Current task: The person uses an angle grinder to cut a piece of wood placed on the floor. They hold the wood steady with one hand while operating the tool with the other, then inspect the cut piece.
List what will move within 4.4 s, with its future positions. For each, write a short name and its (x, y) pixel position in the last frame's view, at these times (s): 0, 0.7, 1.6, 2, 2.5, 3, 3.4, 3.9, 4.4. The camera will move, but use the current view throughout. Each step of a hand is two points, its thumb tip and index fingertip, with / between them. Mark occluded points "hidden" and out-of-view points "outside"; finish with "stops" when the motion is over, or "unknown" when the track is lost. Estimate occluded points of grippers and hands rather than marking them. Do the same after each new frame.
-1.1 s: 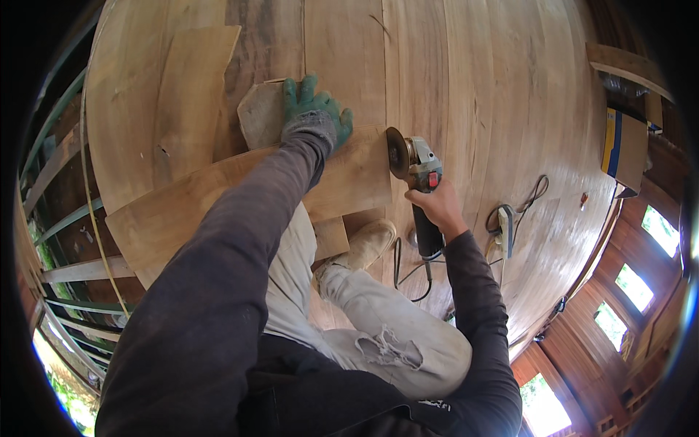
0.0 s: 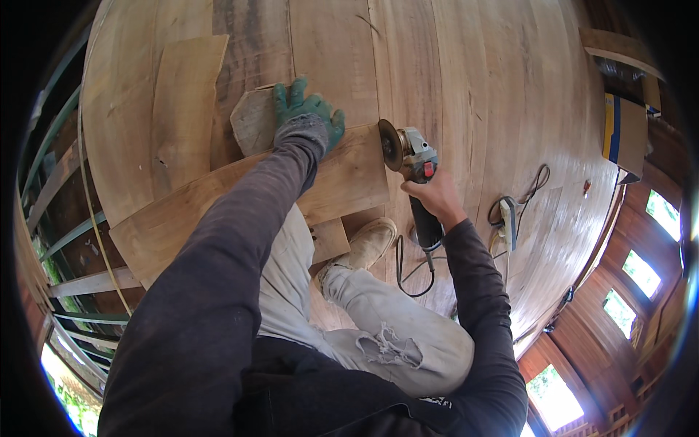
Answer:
angle grinder: (418, 178) (420, 211) (420, 218) (420, 215) (418, 186) (419, 181) (419, 183) (419, 200) (419, 217)
right hand: (407, 186)/(414, 179) (409, 217)/(417, 209) (408, 224)/(416, 216) (408, 219)/(415, 210) (405, 193)/(412, 185) (405, 186)/(412, 180) (406, 190)/(413, 182) (408, 206)/(414, 198) (409, 223)/(417, 215)

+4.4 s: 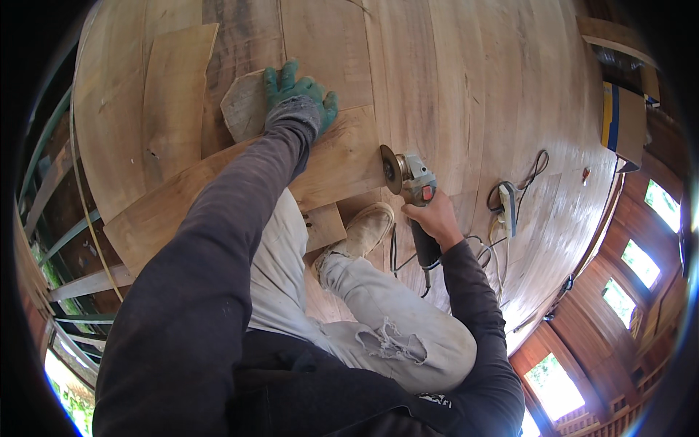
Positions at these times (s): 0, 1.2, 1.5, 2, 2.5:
angle grinder: (417, 202) (415, 167) (414, 160) (445, 196) (443, 193)
left hand: (329, 93)/(314, 89) (332, 99)/(317, 93) (333, 96)/(317, 90) (318, 94)/(301, 88) (305, 89)/(291, 84)
right hand: (407, 208)/(415, 200) (401, 175)/(409, 166) (401, 168)/(409, 160) (472, 187)/(442, 188) (455, 186)/(437, 183)

